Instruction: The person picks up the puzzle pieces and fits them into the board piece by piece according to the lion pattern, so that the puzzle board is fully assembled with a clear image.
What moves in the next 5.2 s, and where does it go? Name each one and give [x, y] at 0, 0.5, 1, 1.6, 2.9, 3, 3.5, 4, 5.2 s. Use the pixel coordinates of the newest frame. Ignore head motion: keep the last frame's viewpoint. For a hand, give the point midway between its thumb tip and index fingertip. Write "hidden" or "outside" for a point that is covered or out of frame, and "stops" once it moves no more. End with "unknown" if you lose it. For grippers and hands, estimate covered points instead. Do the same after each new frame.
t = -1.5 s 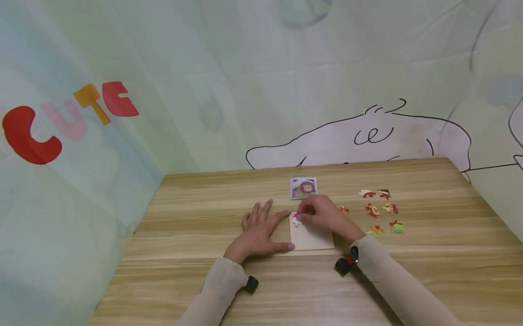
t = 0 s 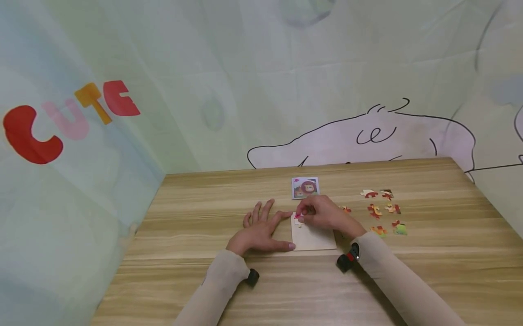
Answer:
white puzzle piece with red mane: [369, 193] [369, 193] [369, 193] [367, 192] [335, 197] [329, 202] [314, 214] [309, 218] [309, 219]
right hand: [289, 217] [289, 216] [307, 200] [351, 187] [326, 197] [320, 200] [303, 210] [299, 212] [299, 214]

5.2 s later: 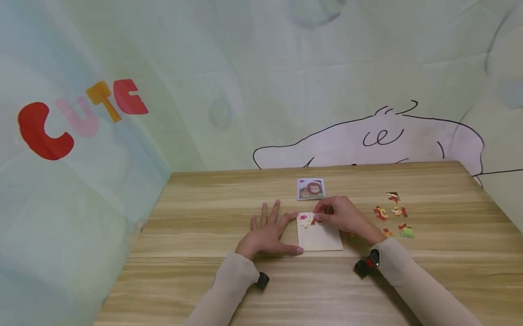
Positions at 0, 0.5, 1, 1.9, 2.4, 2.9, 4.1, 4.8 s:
right hand: [304, 215] [304, 215] [304, 215] [304, 213] [326, 200] [356, 187] [379, 194] [378, 190]

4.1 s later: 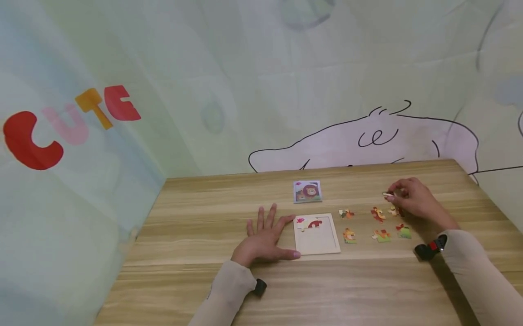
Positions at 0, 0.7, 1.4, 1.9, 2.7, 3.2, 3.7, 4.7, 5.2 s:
puzzle piece with dark corner: [390, 196] [387, 191] [373, 197] [364, 199] [353, 204] [345, 205] [336, 209] [325, 221] [323, 221]
right hand: [376, 194] [374, 191] [361, 195] [352, 199] [343, 199] [335, 204] [326, 208] [316, 215] [313, 216]

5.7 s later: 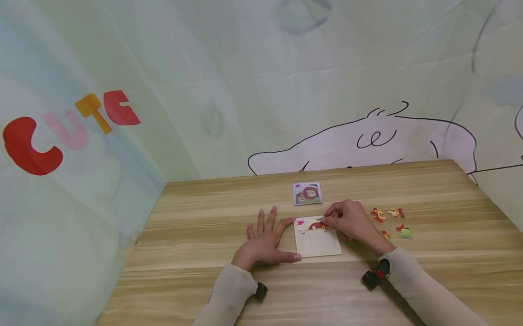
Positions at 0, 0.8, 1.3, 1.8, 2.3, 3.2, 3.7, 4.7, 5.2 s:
green, white and orange puzzle piece: [346, 215] [346, 215] [346, 215] [346, 215] [344, 214] [345, 214] [338, 209] [315, 227] [309, 235]
right hand: [312, 218] [314, 217] [325, 209] [335, 208] [333, 213] [335, 213] [328, 210] [305, 223] [299, 229]

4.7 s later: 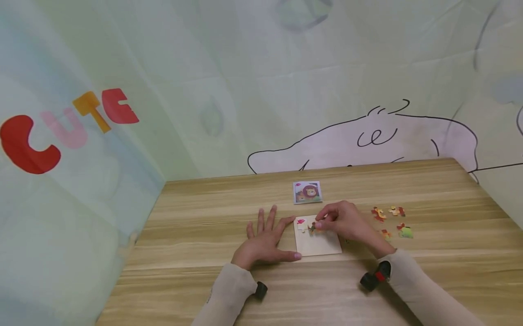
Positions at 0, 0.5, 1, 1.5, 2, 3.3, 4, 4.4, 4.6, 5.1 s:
green, white and orange puzzle piece: [315, 226] [309, 234] stops
right hand: [305, 222] [299, 228] [297, 229] [294, 231] [295, 231] [296, 229] [318, 214] [340, 207] [350, 203] [363, 205]

